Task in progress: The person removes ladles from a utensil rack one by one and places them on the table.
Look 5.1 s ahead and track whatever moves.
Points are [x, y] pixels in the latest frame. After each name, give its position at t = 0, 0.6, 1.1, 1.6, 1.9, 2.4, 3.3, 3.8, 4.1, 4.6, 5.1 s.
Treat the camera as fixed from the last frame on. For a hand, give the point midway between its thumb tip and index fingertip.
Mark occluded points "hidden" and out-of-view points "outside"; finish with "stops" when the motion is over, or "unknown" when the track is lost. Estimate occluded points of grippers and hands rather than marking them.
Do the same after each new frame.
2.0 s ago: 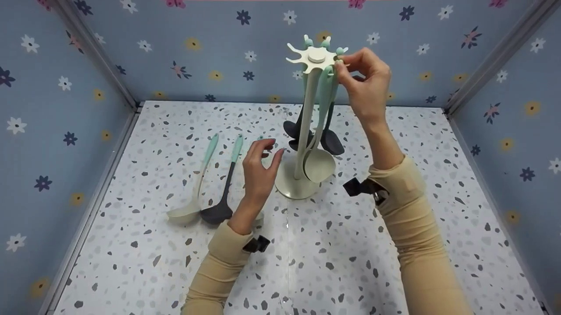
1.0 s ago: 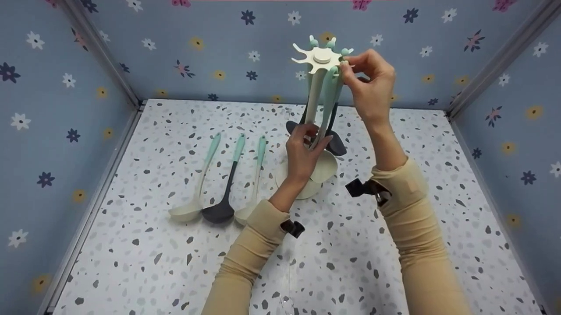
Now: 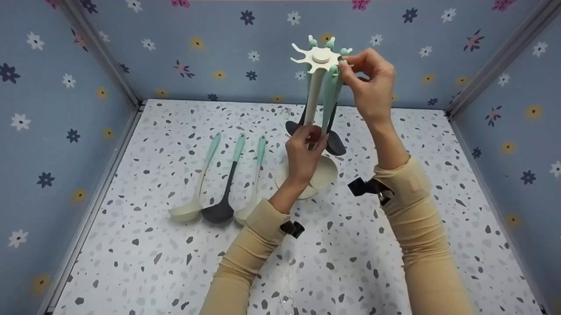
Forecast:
cream ladle with mint handle: [324, 129] [326, 132] [327, 136] [321, 143] [301, 147] [244, 138] [191, 143] [180, 153] [177, 159] [174, 168] [177, 171]
left hand: [319, 129] [323, 131] [324, 135] [317, 143] [295, 145] [241, 135] [186, 138] [174, 150] [173, 156] [170, 161] [170, 161]

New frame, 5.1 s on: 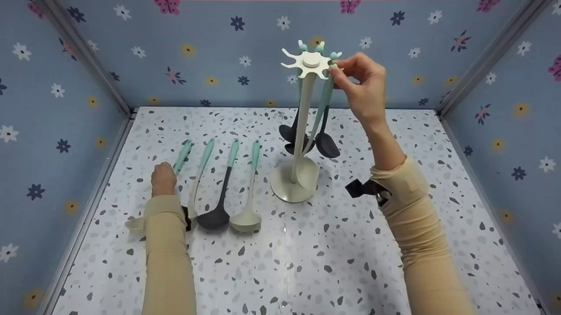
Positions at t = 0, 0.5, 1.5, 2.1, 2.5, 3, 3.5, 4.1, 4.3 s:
left hand: [164, 169] [166, 172] [188, 146] [229, 123] [254, 103] [278, 68] [284, 64] [283, 56] [281, 53]
right hand: [326, 66] [326, 66] [326, 65] [340, 58] [337, 49] [331, 49] [331, 50] [333, 55] [332, 55]

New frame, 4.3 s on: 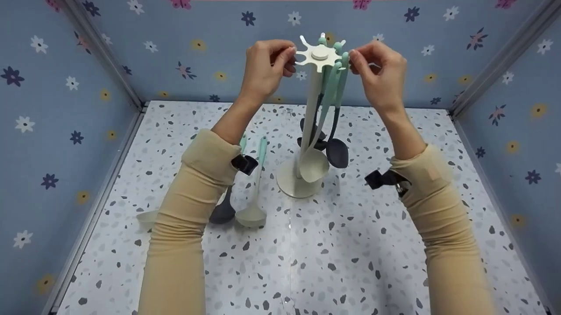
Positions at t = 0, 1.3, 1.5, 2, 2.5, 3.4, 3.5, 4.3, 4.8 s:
black ladle with mint handle: [337, 115] [333, 121] [333, 121] [333, 121] [333, 121] [332, 122] [332, 122] [335, 122] [344, 125]
cream ladle with mint handle: [321, 124] [309, 127] stops
left hand: [291, 48] [286, 37] [295, 42] [307, 52] stops
right hand: [343, 52] [342, 62] [341, 63] [341, 81] [328, 109] [319, 137] [319, 137] [322, 138] [330, 139]

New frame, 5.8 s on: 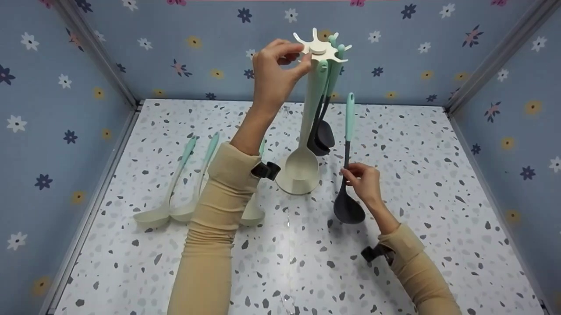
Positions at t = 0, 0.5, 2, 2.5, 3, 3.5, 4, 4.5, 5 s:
black ladle with mint handle: [347, 155] [341, 167] [336, 179] [336, 180] [335, 216] stops
right hand: [335, 165] [333, 175] [330, 184] [330, 185] [333, 177] [324, 158] [310, 144] [299, 134] [298, 132]

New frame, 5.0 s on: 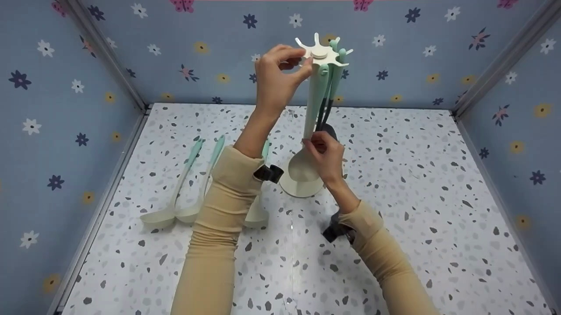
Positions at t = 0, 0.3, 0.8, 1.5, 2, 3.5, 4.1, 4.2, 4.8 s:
cream ladle with mint handle: [310, 129] [312, 130] [314, 132] [315, 134] [326, 137] [375, 167] [374, 177] [374, 178] [371, 182]
right hand: [301, 135] [303, 137] [305, 141] [305, 145] [313, 152] [367, 177] [368, 183] stops

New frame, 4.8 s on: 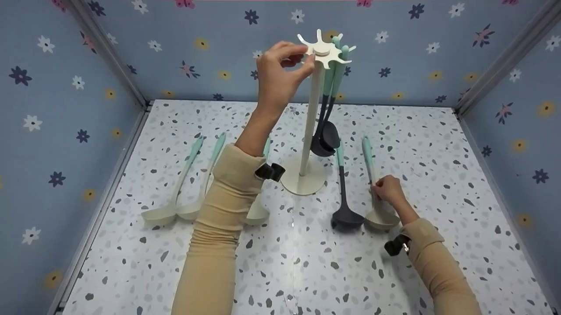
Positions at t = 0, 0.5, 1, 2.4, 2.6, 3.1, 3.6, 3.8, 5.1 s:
cream ladle with mint handle: [373, 180] [373, 182] [373, 182] [370, 221] stops
black ladle with mint handle: [331, 104] [331, 104] [331, 104] [331, 104] [331, 104] [331, 104] [331, 103] [331, 103] [346, 97]
right hand: [367, 184] [366, 186] [369, 185] [338, 139] [335, 132] [328, 115] [323, 108] [321, 108] [335, 105]

